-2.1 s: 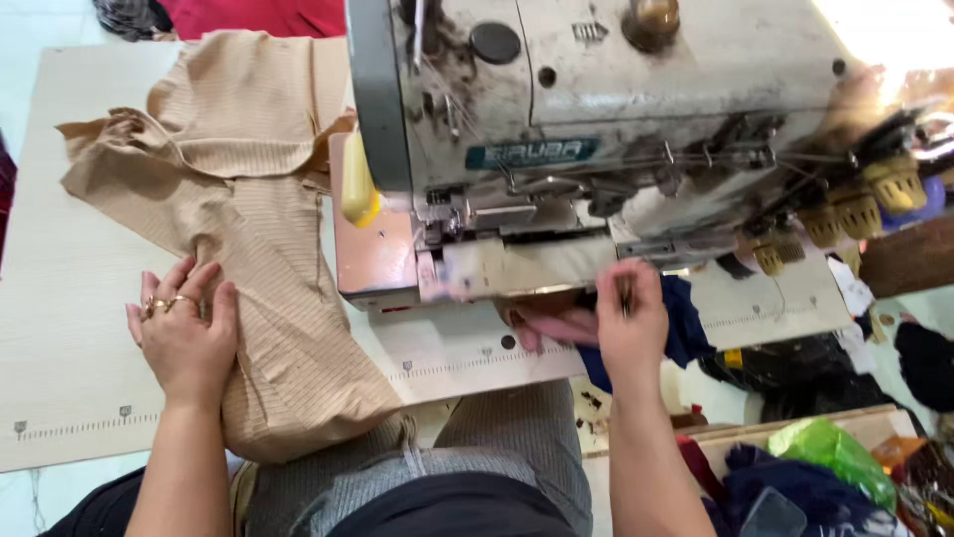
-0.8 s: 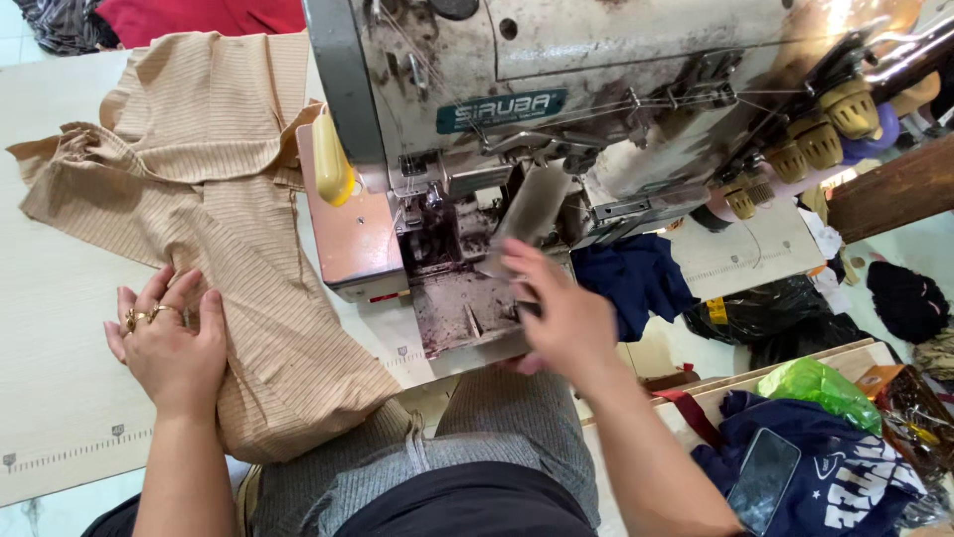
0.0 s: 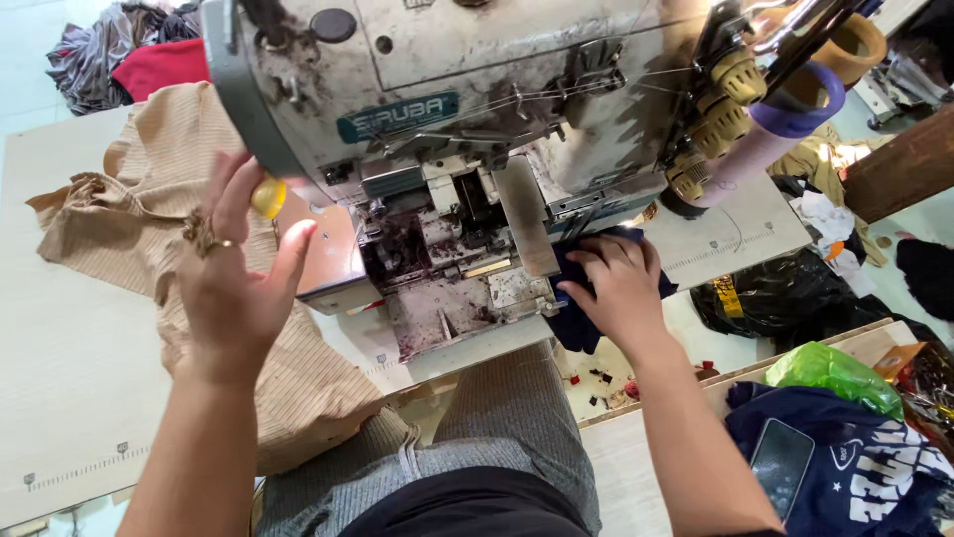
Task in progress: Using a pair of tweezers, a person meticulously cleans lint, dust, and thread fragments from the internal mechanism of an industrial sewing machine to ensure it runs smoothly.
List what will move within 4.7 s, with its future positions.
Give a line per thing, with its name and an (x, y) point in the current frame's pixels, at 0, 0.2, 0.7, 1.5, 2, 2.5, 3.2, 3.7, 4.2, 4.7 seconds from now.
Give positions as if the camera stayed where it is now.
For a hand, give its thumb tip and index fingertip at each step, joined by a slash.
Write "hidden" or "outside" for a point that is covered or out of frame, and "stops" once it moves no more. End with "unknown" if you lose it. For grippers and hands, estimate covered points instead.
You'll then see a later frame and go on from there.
metal tweezers: hidden (618, 274) (610, 236) (592, 211) (578, 246) (592, 230) (542, 341) (477, 272) (457, 264) (468, 248)
yellow sewing machine lamp: (268, 195) (305, 220) (341, 246) (384, 236) stops
left hand: (304, 219)/(251, 168) (326, 236)/(302, 206) (367, 285)/(344, 247) (391, 279)/(341, 238) (246, 335)/(199, 307) (237, 327)/(214, 303) (238, 324)/(222, 302) (240, 328)/(239, 313) stops
right hand: (563, 285)/(571, 257) (605, 254)/(610, 244) (574, 235)/(597, 227) (573, 225)/(588, 226) (576, 246)/(580, 266) (586, 248)/(587, 260) (528, 348)/(522, 336) (447, 266)/(442, 256) (452, 260)/(433, 246) (456, 243)/(439, 230)

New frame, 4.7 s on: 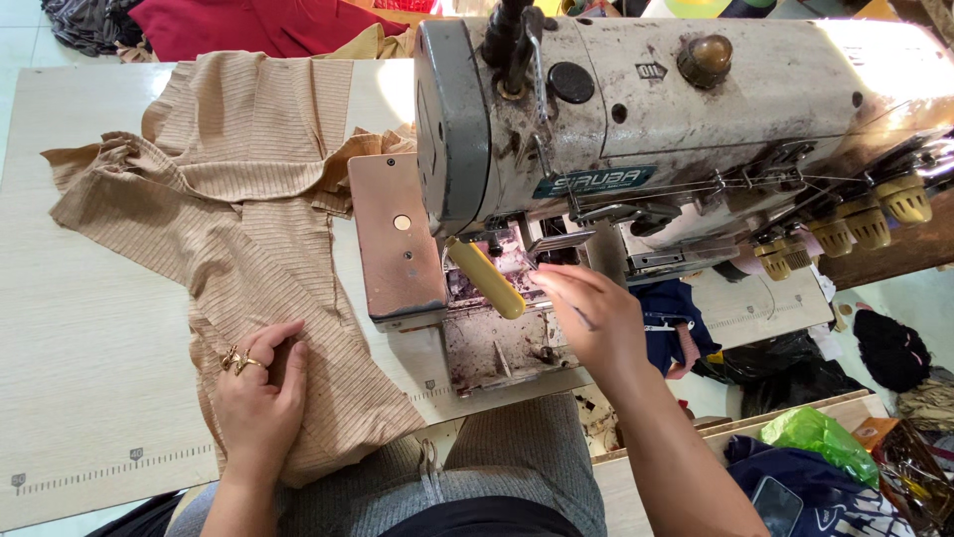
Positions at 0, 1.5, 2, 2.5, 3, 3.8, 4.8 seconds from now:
metal tweezers: (563, 298) (719, 418) (736, 397) (749, 360) (771, 295) outside hidden
left hand: (299, 346)/(297, 327) (471, 283)/(476, 269) (566, 284)/(570, 284) (539, 277)/(538, 283) (529, 286)/(529, 295) (523, 290)/(525, 299) unknown
right hand: (550, 291)/(536, 275) (713, 429)/(705, 411) (744, 388)/(719, 394) (743, 348)/(732, 329) (772, 280)/(761, 248) outside outside

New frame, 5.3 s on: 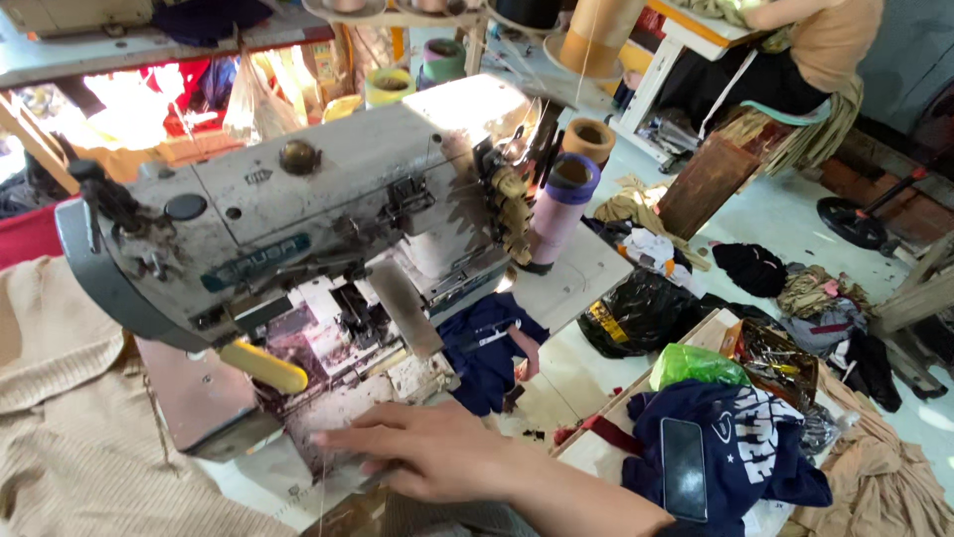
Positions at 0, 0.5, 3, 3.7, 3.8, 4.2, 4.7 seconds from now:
metal tweezers: hidden hidden outside hidden hidden hidden (431, 445)
thin pale thread: (324, 485) (354, 462) (318, 507) (284, 457) (290, 490) (360, 495) (361, 443)
right hand: (400, 462)/(331, 432) (359, 504)/(382, 503) (331, 533)/(350, 530) (636, 345)/(628, 325) (650, 314)/(651, 315) (401, 481)/(361, 468) (410, 452)/(413, 477)

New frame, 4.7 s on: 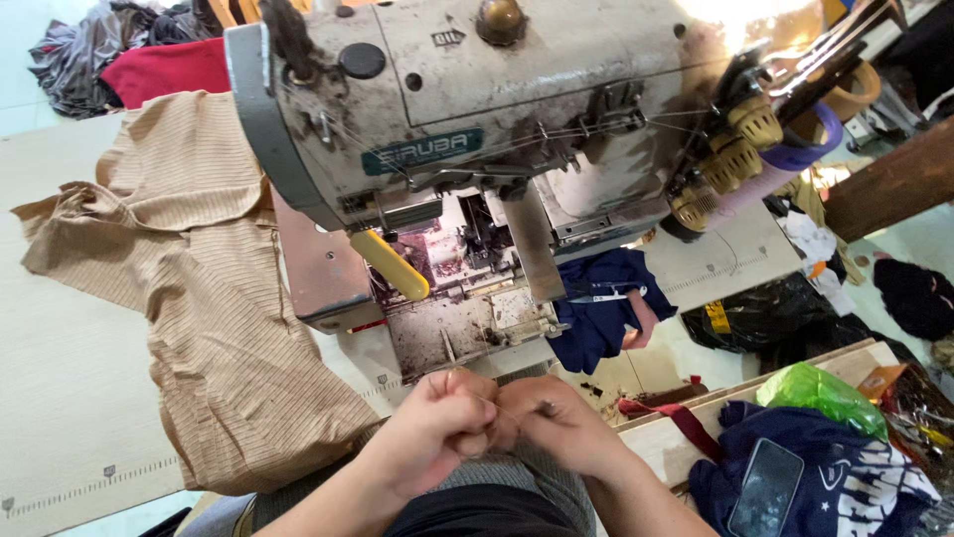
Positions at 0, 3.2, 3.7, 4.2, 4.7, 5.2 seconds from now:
metal tweezers: (540, 410) hidden hidden hidden (538, 235) hidden
thin pale thread: (465, 380) (434, 263) (430, 265) (426, 271) (428, 259) hidden
left hand: (492, 408)/(439, 413) (386, 303)/(385, 313) (382, 304)/(388, 318) (380, 307)/(383, 302) (386, 305)/(384, 314) (397, 300)/(396, 303)

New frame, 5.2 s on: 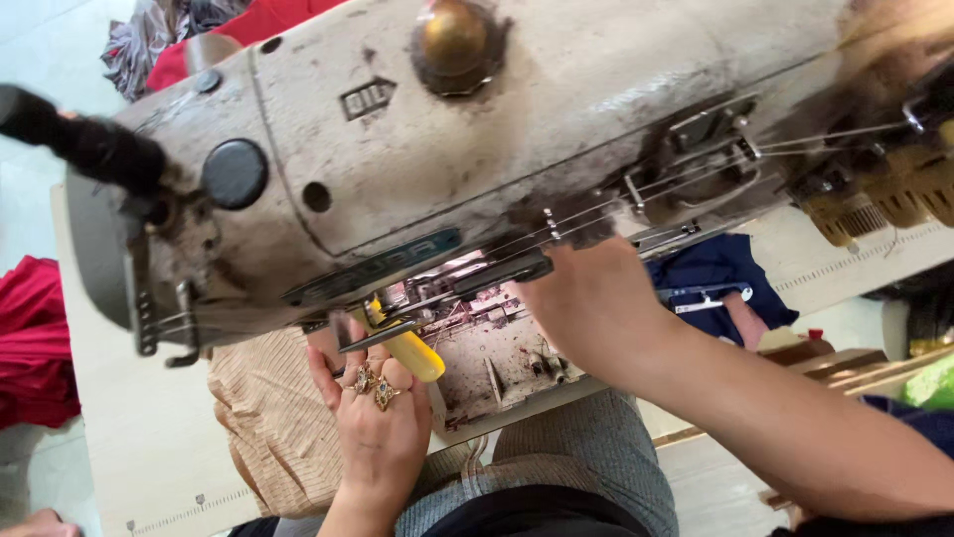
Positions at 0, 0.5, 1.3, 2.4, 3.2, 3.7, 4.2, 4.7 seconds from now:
metal tweezers: hidden hidden hidden hidden (526, 379) (535, 450) (547, 534) (615, 448)
left hand: (414, 366)/(414, 369) (410, 365)/(412, 377) (418, 364)/(416, 366) (411, 369)/(411, 392) (416, 383)/(411, 393) (432, 402)/(428, 406) (446, 383)/(446, 371) (447, 371)/(430, 373)
right hand: (563, 295)/(536, 303) (490, 246)/(479, 193) (500, 253)/(473, 229) (548, 214)/(517, 193) (563, 370)/(539, 330) (530, 511)/(492, 517) (511, 532)/(479, 479) (568, 448)/(550, 416)

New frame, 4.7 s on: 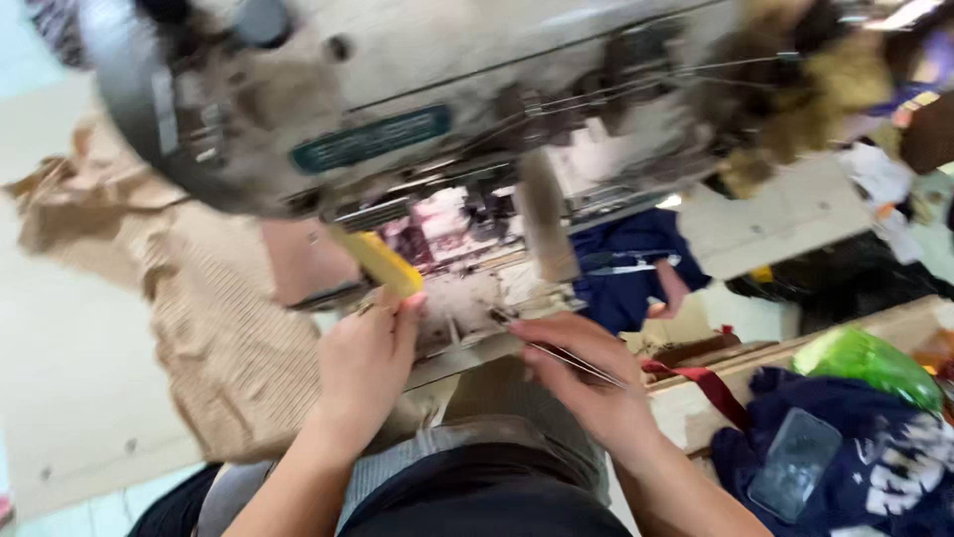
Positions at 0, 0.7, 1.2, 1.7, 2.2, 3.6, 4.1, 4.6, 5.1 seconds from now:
metal tweezers: (563, 352) (514, 389) (532, 381) (530, 380) (516, 399) (456, 330) (448, 335) (455, 331) (481, 363)
left hand: (413, 305)/(396, 309) (419, 307)/(403, 307) (406, 311)/(401, 297) (419, 309)/(399, 312) (422, 303)/(397, 308) (418, 333)/(422, 290) (417, 339)/(420, 300) (404, 321)/(406, 303) (426, 308)/(431, 303)
right hand: (524, 354)/(510, 328) (465, 364)/(460, 347) (488, 354)/(472, 346) (478, 361)/(473, 344) (472, 359)/(469, 343) (464, 322)/(454, 318) (463, 326)/(457, 322) (480, 330)/(465, 322) (475, 373)/(465, 350)

